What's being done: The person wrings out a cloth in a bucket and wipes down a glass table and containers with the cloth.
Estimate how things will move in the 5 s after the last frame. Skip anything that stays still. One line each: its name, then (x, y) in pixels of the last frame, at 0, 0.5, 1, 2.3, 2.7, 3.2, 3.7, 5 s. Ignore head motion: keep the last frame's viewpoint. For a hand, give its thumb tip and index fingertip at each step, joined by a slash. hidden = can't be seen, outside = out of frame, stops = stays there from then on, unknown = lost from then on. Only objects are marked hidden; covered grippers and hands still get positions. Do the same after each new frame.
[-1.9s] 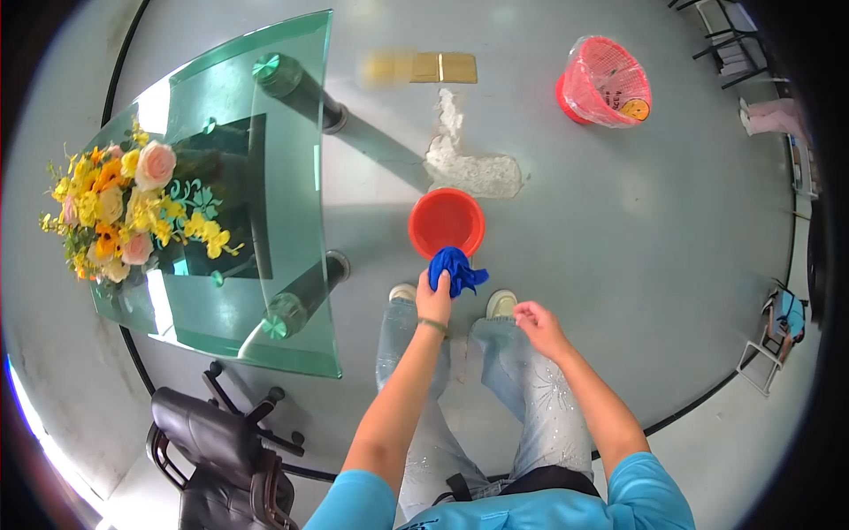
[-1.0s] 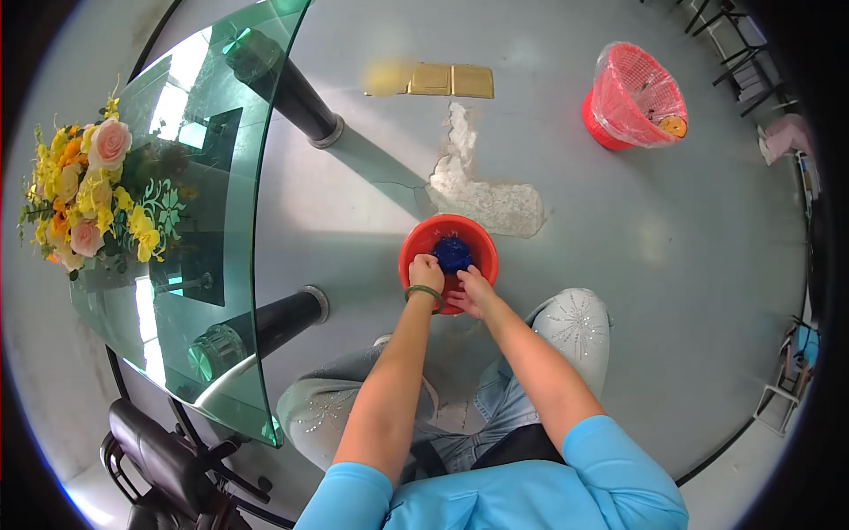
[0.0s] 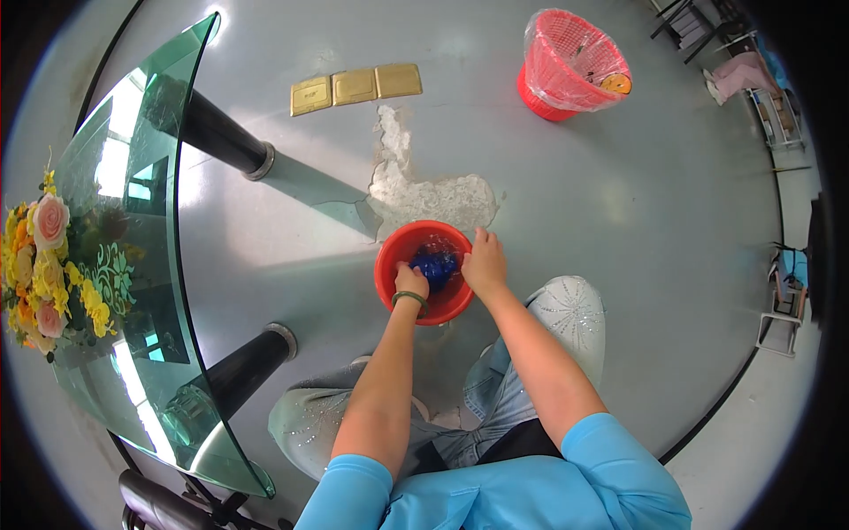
blue cloth: (432, 266) (429, 265) (426, 294) (431, 275) (426, 282) (433, 284) (421, 278) (427, 268)
pink mesh wastebasket with plastic liner: (572, 66) (572, 66) (568, 64) (471, 85) stops
left hand: (418, 270)/(408, 264) (439, 272)/(424, 268) (437, 312)/(423, 296) (421, 276)/(410, 263) (428, 270)/(429, 284) (416, 255)/(421, 254) (413, 254)/(417, 252) (421, 243)/(431, 251)
right hand: (465, 247)/(473, 240) (463, 208)/(467, 198) (584, 106)/(579, 92) (436, 279)/(438, 276) (426, 255)/(418, 264) (431, 251)/(420, 263) (427, 249)/(418, 268) (422, 298)/(422, 289)

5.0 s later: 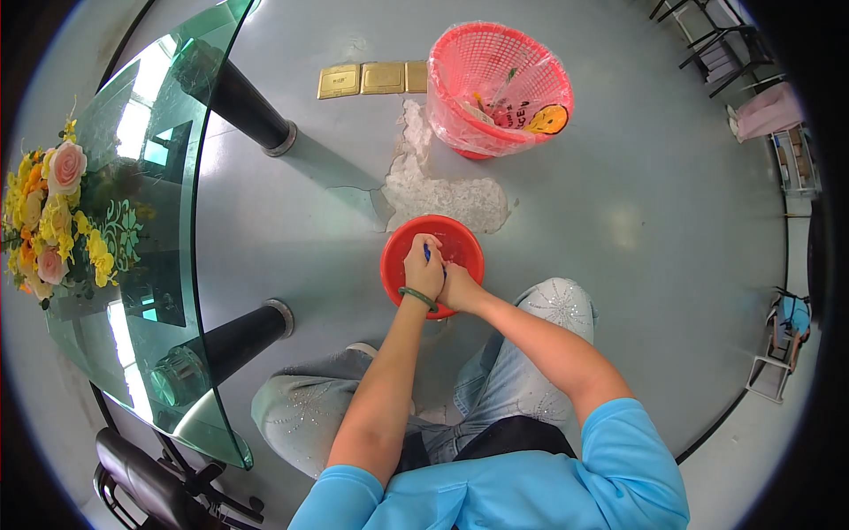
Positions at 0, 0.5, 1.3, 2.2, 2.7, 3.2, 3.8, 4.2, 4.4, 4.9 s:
blue cloth: (434, 261) (439, 261) hidden (450, 241) (451, 285) (440, 288) (441, 272) (453, 273) (448, 277) (445, 279)
left hand: (431, 236)/(439, 245) (433, 235)/(436, 228) (408, 242)/(425, 258) (446, 286)/(467, 243) (429, 289)/(430, 279) (436, 302)/(432, 291) (432, 285)/(430, 257) (432, 274)/(438, 257) (428, 279)/(433, 266) (441, 295)/(436, 288)
right hand: (425, 291)/(426, 282) (423, 294)/(426, 284) (433, 289)/(438, 285) (458, 281)/(453, 269) (432, 306)/(437, 287) (436, 279)/(438, 267) (441, 272)/(437, 245) (442, 300)/(430, 252) (433, 301)/(429, 272) (439, 275)/(444, 268)

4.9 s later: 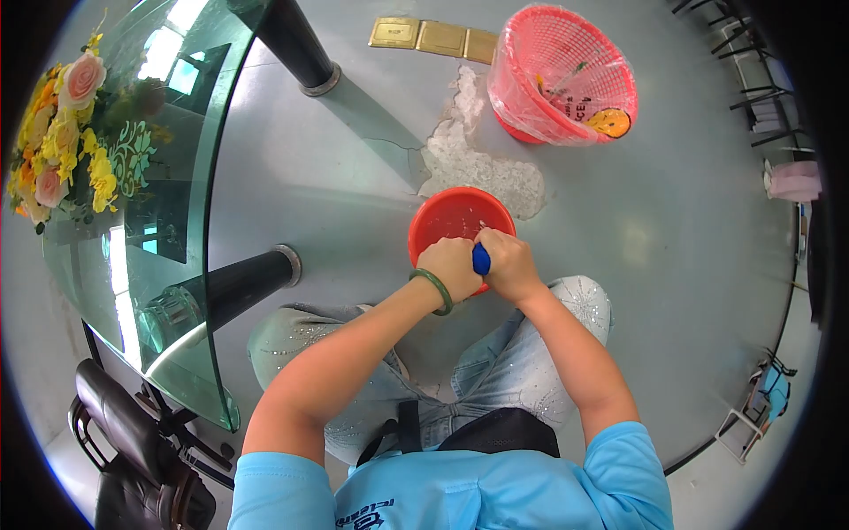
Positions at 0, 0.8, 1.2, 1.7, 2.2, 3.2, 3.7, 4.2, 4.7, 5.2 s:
blue cloth: (480, 258) (494, 189) (491, 172) (481, 153) (568, 150) (483, 207) hidden (163, 311) (147, 218) (153, 270)
left hand: (472, 274)/(467, 265) (462, 176)/(465, 168) (432, 147)/(444, 160) (415, 119)/(421, 109) (471, 162)/(452, 137) (445, 287)/(404, 211) unknown
right hand: (475, 253)/(482, 246) (526, 199)/(514, 178) (556, 186)/(553, 168) (592, 186)/(590, 164) (659, 173)/(640, 120) (570, 186)/(547, 166) unknown

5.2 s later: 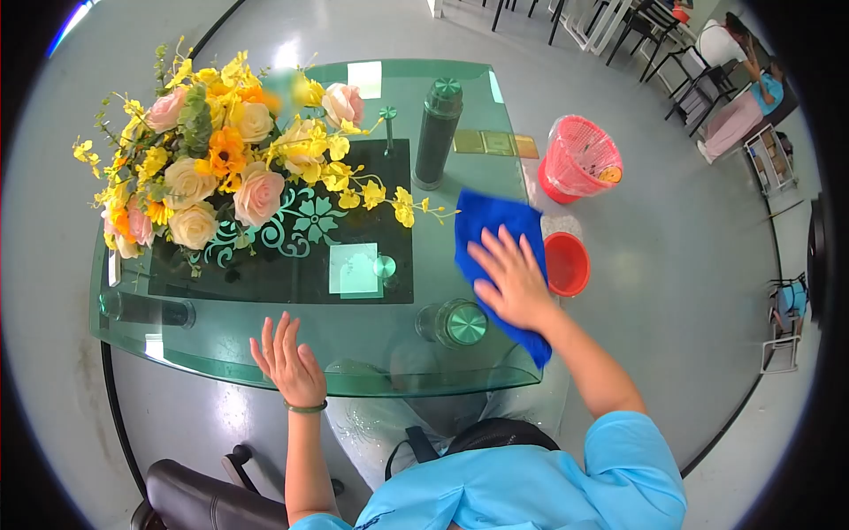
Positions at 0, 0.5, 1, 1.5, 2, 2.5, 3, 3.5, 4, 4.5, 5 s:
blue cloth: (501, 258) (503, 264) (400, 332) (495, 313) (445, 302) (424, 325) (392, 224) (361, 342) (510, 283) (495, 297) (484, 164)
right hand: (479, 289)/(475, 250) (479, 279)/(476, 244) (392, 385)/(371, 353) (478, 348)/(467, 311) (417, 333)/(408, 294) (406, 362)/(391, 324) (358, 232)/(360, 194) (356, 382)/(331, 349) (488, 296)/(493, 259) (475, 324)/(471, 282) (463, 165)/(466, 136)

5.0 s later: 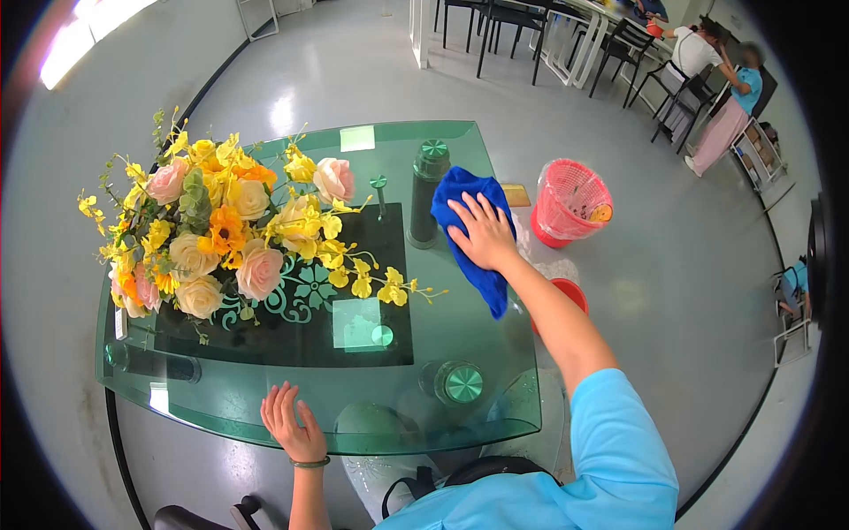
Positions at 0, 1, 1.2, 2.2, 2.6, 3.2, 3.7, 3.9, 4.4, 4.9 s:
blue cloth: (472, 228) (460, 388) (387, 420) (486, 263) (416, 187) (435, 145) (406, 147) (383, 151) (477, 165) (491, 303)
left hand: (298, 405)/(294, 391) (292, 404)/(289, 393) (292, 405)/(289, 392) (292, 407)/(275, 382) (295, 406)/(284, 385) stops
right hand: (452, 231)/(454, 201) (440, 422)/(426, 389) (383, 466)/(359, 437) (462, 272)/(463, 239) (394, 191)/(395, 165) (411, 137)/(423, 120) (376, 139)/(387, 121) (356, 151)/(363, 130) (454, 163)/(456, 142) (478, 326)/(469, 290)

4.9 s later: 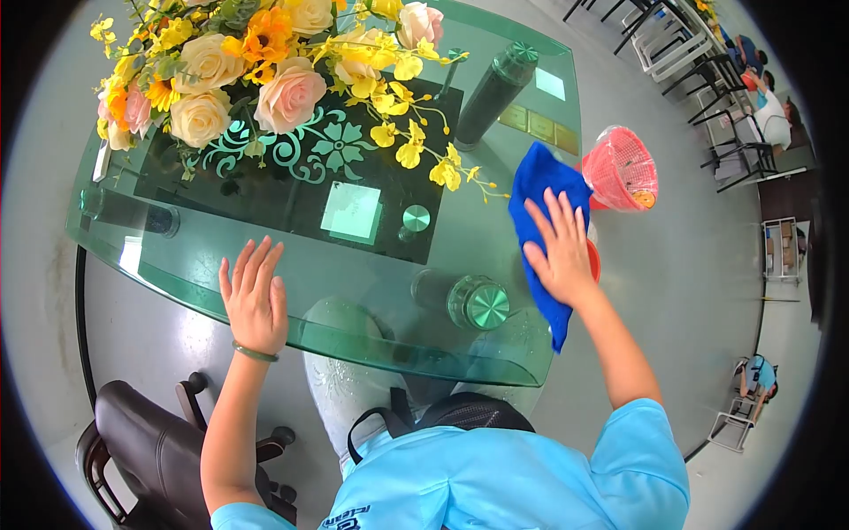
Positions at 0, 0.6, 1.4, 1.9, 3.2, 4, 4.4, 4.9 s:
blue cloth: (549, 228) (425, 292) (418, 263) (450, 174) (495, 85) (493, 248) (261, 261) (299, 271)
left hand: (275, 280)/(278, 248) (281, 290)/(275, 252) (425, 307)/(431, 255) (473, 198)/(467, 150) (523, 107)/(507, 70) (486, 290)/(507, 247) (275, 290)/(262, 243) (321, 289)/(295, 235)
right hand: (526, 247)/(530, 204) (381, 321)/(380, 269) (472, 185)/(491, 149) (485, 176)/(499, 134) (503, 176)/(509, 182) (575, 192)/(594, 177) (555, 195)/(577, 186) (558, 195)/(579, 185)

